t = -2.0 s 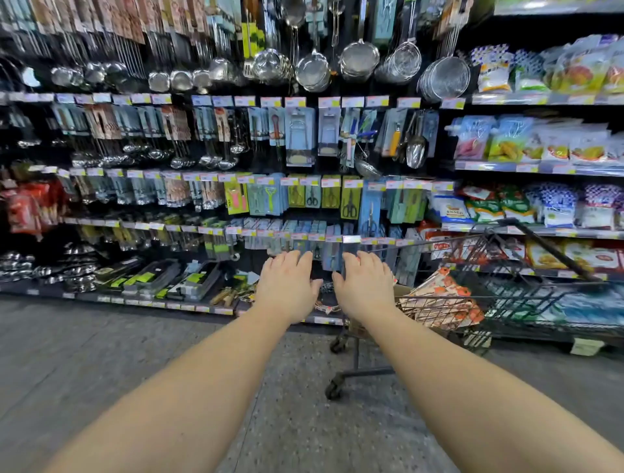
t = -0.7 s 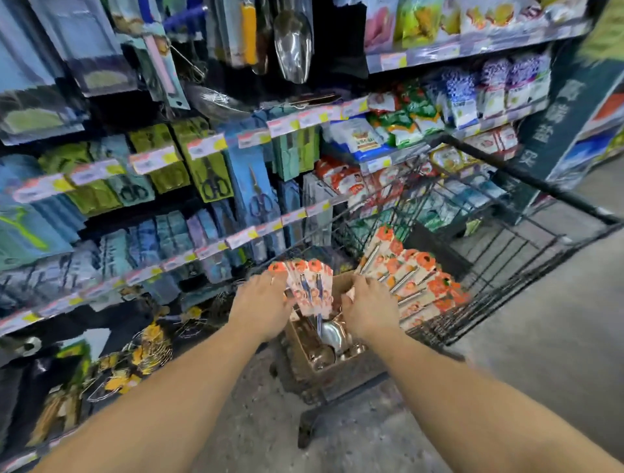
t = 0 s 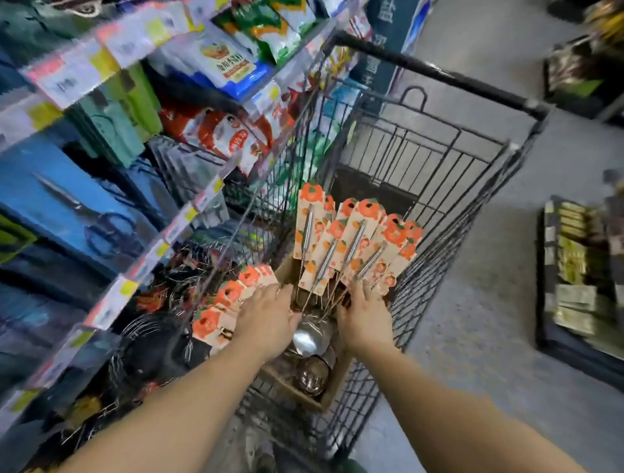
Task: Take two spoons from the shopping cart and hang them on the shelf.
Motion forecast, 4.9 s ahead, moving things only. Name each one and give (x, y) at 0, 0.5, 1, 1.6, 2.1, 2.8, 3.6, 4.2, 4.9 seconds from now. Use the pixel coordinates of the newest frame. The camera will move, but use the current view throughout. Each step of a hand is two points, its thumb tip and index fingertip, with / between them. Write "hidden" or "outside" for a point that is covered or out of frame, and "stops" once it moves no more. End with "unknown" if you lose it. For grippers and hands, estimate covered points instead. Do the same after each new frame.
steel spatula with orange-print card: (355, 280) (355, 280) (349, 283) (351, 265) (329, 241) (300, 229) (309, 172) hidden hidden
steel spatula with orange-print card: (343, 266) (343, 266) (343, 266) (343, 266) (343, 266) (340, 273) (385, 187) hidden hidden
left hand: (301, 306)/(288, 279) (300, 313)/(293, 291) (301, 318)/(295, 296) (309, 311)/(303, 284) (317, 288)/(322, 284) (301, 271)/(304, 272) (308, 238)/(309, 247) unknown
right hand: (337, 302)/(355, 276) (320, 313)/(332, 302) (323, 300)/(328, 299) (334, 277)/(333, 276) (320, 263)/(318, 255) (323, 299)/(329, 296) (355, 231)/(355, 227) unknown

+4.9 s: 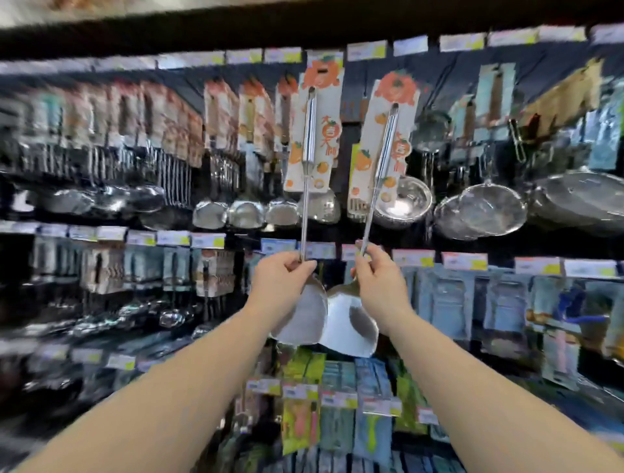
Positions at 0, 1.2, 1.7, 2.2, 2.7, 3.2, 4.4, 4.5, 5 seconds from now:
steel spatula with orange-print card: (306, 195) (128, 160) (129, 151) (132, 153) (133, 158) (157, 159) (196, 167) stops
steel spatula with orange-print card: (372, 210) (165, 162) (170, 162) (167, 155) (172, 158) (166, 169) hidden hidden hidden
left hand: (313, 261)/(305, 277) (126, 187)/(122, 177) (130, 176)/(128, 168) (128, 178)/(124, 167) (128, 182)/(125, 171) (149, 183)/(149, 174) (178, 178)/(178, 171) (175, 177)/(176, 170) (228, 203)/(235, 193)
right hand: (357, 254)/(351, 247) (167, 181)/(171, 175) (173, 175)/(177, 167) (172, 167)/(173, 164) (177, 169)/(178, 167) (153, 188)/(153, 186) (187, 186)/(190, 182) (184, 185)/(188, 182) (247, 205)/(256, 202)

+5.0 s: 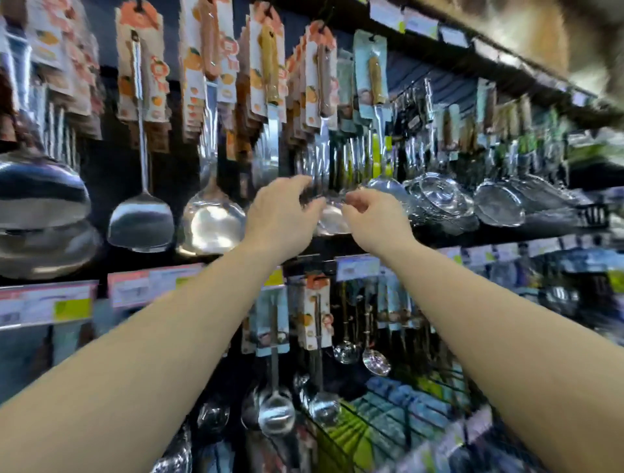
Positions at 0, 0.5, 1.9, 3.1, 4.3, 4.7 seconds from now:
left hand: (322, 196)/(311, 179) outside outside outside outside outside
right hand: (345, 201)/(342, 196) outside outside outside outside outside

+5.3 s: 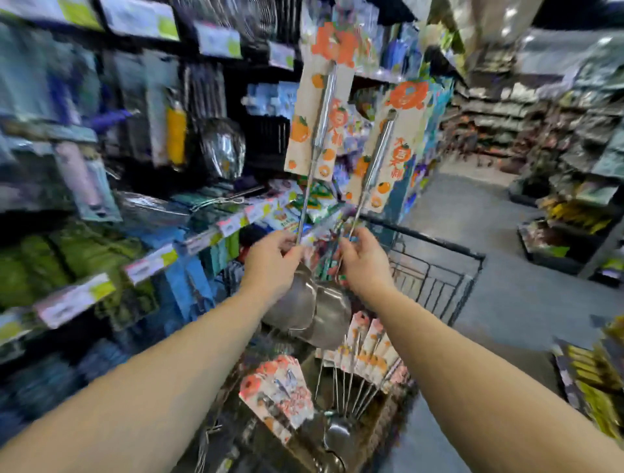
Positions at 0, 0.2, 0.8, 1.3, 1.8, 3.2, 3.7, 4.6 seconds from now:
steel spatula with orange-print card: (310, 180) (214, 153) hidden hidden hidden hidden hidden hidden
steel spatula with orange-print card: (360, 210) (273, 180) hidden hidden hidden hidden hidden hidden
left hand: (303, 242)/(299, 239) (217, 236)/(212, 241) unknown
right hand: (340, 238)/(340, 232) (260, 224)/(263, 212) unknown

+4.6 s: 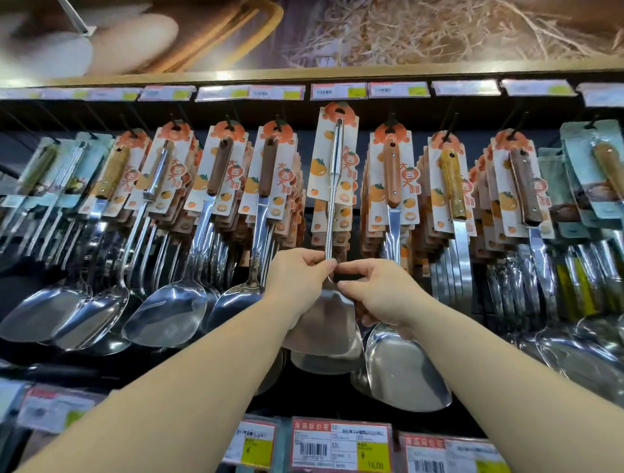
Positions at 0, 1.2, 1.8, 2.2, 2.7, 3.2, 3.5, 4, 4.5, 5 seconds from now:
steel spatula with orange-print card: (331, 224) (350, 260) hidden hidden hidden hidden hidden hidden hidden hidden
left hand: (332, 256)/(329, 253) outside unknown
right hand: (341, 283)/(329, 265) outside unknown

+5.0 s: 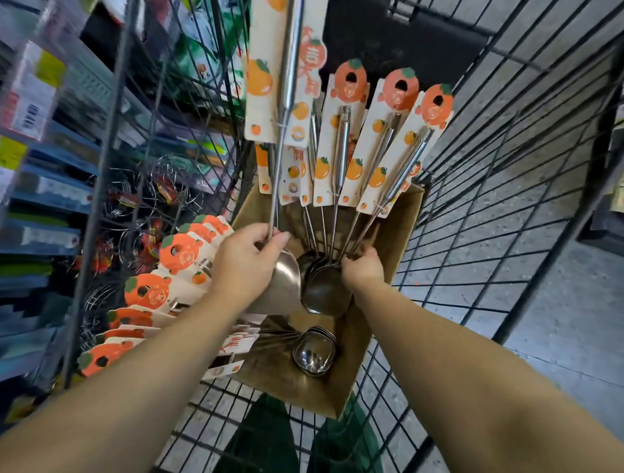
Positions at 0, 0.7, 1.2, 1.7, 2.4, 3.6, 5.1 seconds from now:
steel spatula with orange-print card: (280, 146) (282, 102) hidden hidden hidden hidden hidden
steel spatula with orange-print card: (375, 215) (427, 177) hidden hidden hidden hidden hidden
left hand: (284, 231)/(283, 241) (280, 235)/(261, 271) unknown
right hand: (345, 256)/(360, 243) (365, 252)/(360, 247) unknown

